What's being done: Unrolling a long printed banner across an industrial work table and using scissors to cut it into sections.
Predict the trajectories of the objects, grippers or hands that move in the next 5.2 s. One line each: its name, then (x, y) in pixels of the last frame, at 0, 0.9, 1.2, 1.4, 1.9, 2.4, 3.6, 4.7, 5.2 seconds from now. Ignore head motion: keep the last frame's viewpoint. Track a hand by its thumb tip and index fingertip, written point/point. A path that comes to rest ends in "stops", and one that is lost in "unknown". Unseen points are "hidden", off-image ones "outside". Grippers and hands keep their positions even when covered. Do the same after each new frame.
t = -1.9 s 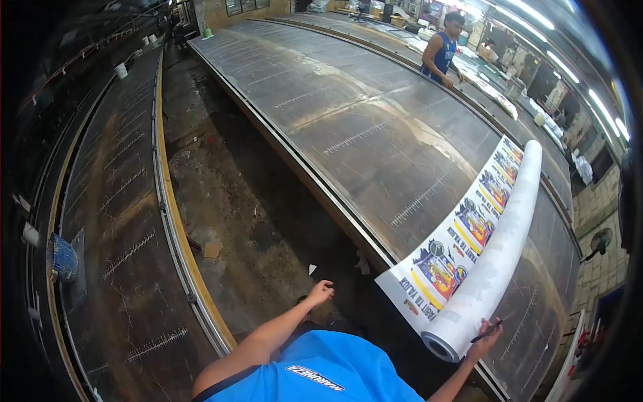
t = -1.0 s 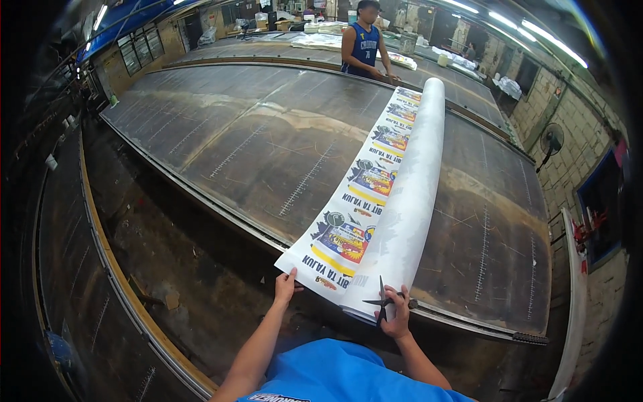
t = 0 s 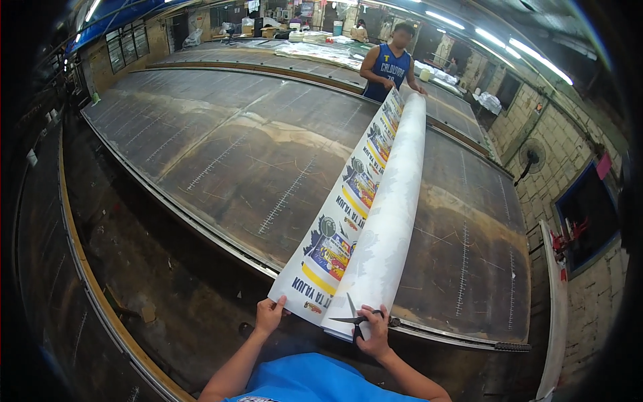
printed banner roll: (374, 211) (339, 189) (304, 177) (290, 176) (244, 157) (195, 142) (153, 120) (136, 113) (127, 105)
black-handled scissors: (356, 321) (181, 264) (144, 220) (188, 210) (202, 221) (148, 175) (166, 152) (142, 166) (144, 163)
left hand: (284, 297)/(287, 302) (274, 312)/(258, 299) (258, 289)/(237, 269) (245, 274)/(226, 259) (214, 255)/(209, 250) (172, 214)/(161, 203) (120, 150)/(119, 152) (103, 143)/(101, 140) (109, 137)/(105, 131)
right hand: (356, 331)/(363, 313) (199, 279)/(189, 257) (156, 237)/(152, 218) (193, 222)/(187, 204) (207, 234)/(203, 212) (149, 183)/(149, 172) (162, 151)/(169, 147) (139, 171)/(144, 163) (141, 167)/(146, 160)

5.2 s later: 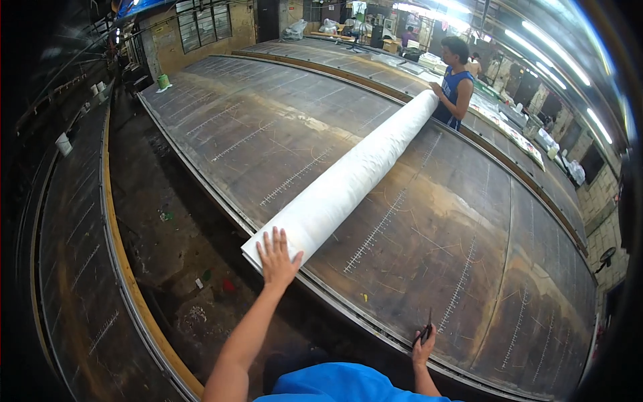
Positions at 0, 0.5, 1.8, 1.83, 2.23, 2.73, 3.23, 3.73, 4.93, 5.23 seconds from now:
printed banner roll: (352, 176) (312, 152) (289, 136) (290, 136) (274, 123) (270, 123) (251, 105) (240, 103) (239, 116) (233, 117)
black-handled scissors: (427, 330) (345, 277) (332, 266) (333, 268) (330, 267) (336, 272) (336, 273) (346, 276) (216, 344) (225, 343)
left hand: (301, 253)/(281, 230) (234, 202)/(230, 205) (209, 173)/(211, 175) (209, 171)/(211, 175) (208, 173)/(204, 168) (198, 161)/(192, 162) (192, 149)/(182, 139) (181, 138)/(181, 132) (192, 140)/(199, 149) (200, 153)/(197, 151)
right hand: (419, 335)/(432, 326) (335, 281)/(351, 271) (323, 281)/(339, 269) (324, 281)/(339, 270) (325, 283)/(341, 270) (328, 285)/(343, 271) (327, 287)/(343, 273) (335, 285)/(350, 275) (211, 340)/(219, 348) (220, 337)/(229, 347)

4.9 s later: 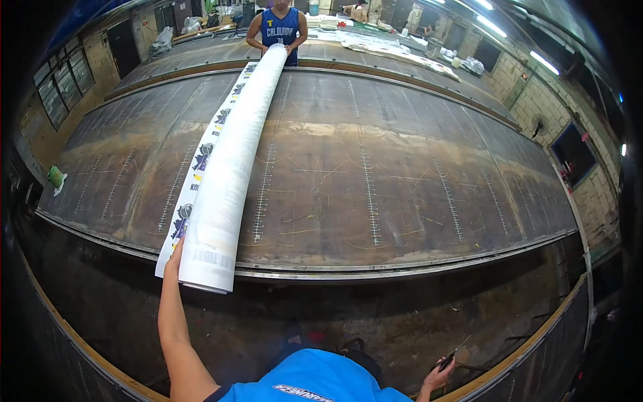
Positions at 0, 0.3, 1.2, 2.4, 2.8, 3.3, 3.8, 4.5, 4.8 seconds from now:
printed banner roll: (229, 161) (242, 165) (311, 171) (451, 203) (470, 202) (518, 206) (532, 207) (548, 207) (555, 206)
black-handled scissors: (450, 358) (452, 350) (448, 348) outside (501, 383) (527, 351) (521, 357) (560, 320) (570, 293)
left hand: (183, 235)/(195, 239) (232, 246)/(214, 245) (412, 288)/(407, 279) (491, 271)/(499, 259) (499, 268)/(506, 248) (539, 253)/(541, 249) (552, 240)/(552, 238) (559, 239)/(562, 233) (565, 237)/(564, 235)
right hand: (444, 361)/(455, 356) (444, 353)/(454, 349) (438, 350)/(451, 347) outside (496, 384)/(504, 385) (522, 355)/(529, 355) (517, 359)/(524, 360) (558, 318)/(561, 321) (568, 293)/(572, 294)

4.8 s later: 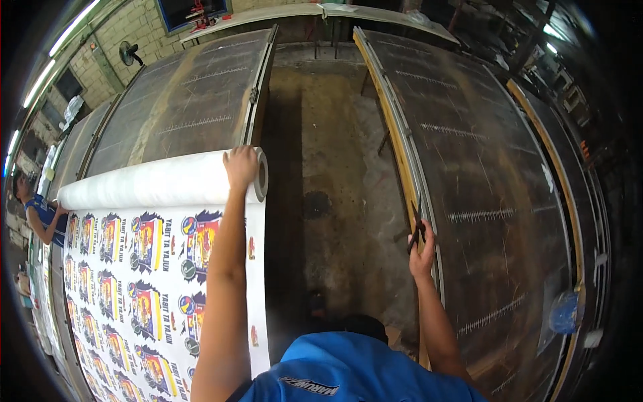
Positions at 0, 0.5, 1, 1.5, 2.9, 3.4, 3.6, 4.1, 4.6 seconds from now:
printed banner roll: (151, 271) (163, 190) (171, 146) (152, 188) outside stops
black-handled scissors: (418, 227) (425, 166) (391, 95) (389, 97) (192, 264) (183, 326) (179, 337) outside outside
left hand: (249, 154)/(246, 148) (261, 110)/(252, 98) (264, 97)/(254, 83) (267, 87)/(259, 77) (345, 345)/(343, 356) (380, 329)/(382, 329) (377, 342)/(378, 340) (372, 399)/(371, 395) outside
right hand: (414, 237)/(425, 220) (419, 170)/(426, 160) (391, 104)/(394, 93) (390, 104)/(392, 92) (204, 260)/(190, 258) (194, 321)/(178, 318) (188, 335)/(173, 333) outside outside

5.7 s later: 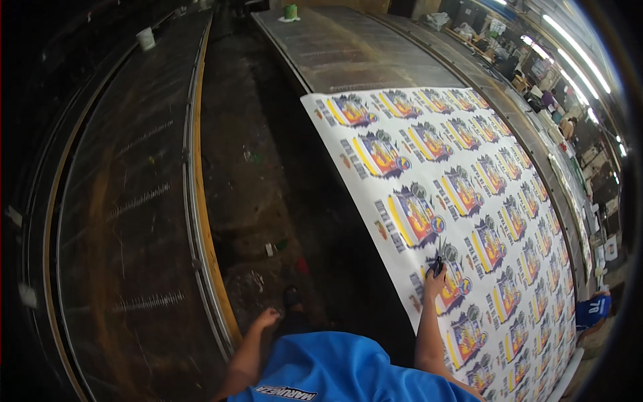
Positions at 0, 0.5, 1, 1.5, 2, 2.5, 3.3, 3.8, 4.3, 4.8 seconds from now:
printed banner roll: (472, 216) (472, 216) (472, 216) (472, 216) (472, 216) (472, 216) (472, 216) (472, 216) (410, 127) (420, 138)
black-handled scissors: (438, 261) (433, 256) (438, 263) (409, 215) (374, 153) (341, 108) (307, 128) (306, 146) (318, 141) (335, 134)
left hand: (280, 313)/(276, 310) (264, 251)/(264, 251) (286, 186)/(288, 186) (344, 154)/(354, 151) (320, 125)/(334, 118) unknown
right hand: (433, 271)/(445, 263) (427, 260)/(441, 256) (428, 269)/(442, 269) (400, 219)/(413, 219) (365, 159)/(378, 158) (334, 114)/(346, 110) (303, 124)/(311, 127) (303, 142)/(303, 148) (312, 138)/(318, 145) (331, 130)/(339, 138)

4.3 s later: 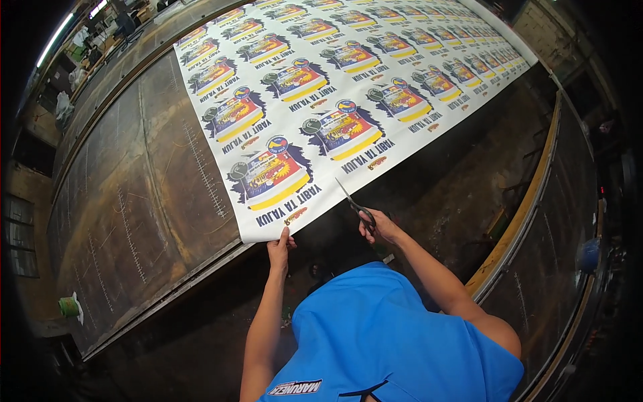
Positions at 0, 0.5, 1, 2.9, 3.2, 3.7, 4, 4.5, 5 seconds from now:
printed banner roll: (337, 80) (329, 77) (336, 88) (333, 60) (319, 62) (315, 62) (328, 70) (341, 58) (347, 49)
black-handled scissors: (356, 207) (338, 185) (355, 193) (281, 114) (258, 90) (244, 65) (259, 74) (362, 89) (350, 152)
left hand: (286, 228)/(290, 234) (291, 236)/(296, 242) (279, 237)/(284, 242) (277, 253)/(282, 260) (282, 261)/(288, 267) (295, 273)/(301, 277) (295, 280)/(301, 285) (272, 242)/(271, 248) (276, 230)/(273, 232)
right hand: (363, 213)/(353, 208) (342, 188)/(335, 181) (361, 187)/(354, 193) (280, 111)/(276, 107) (257, 88)/(256, 87) (241, 63)/(239, 61) (259, 77)/(257, 72) (359, 92)/(362, 84) (360, 161)/(350, 144)

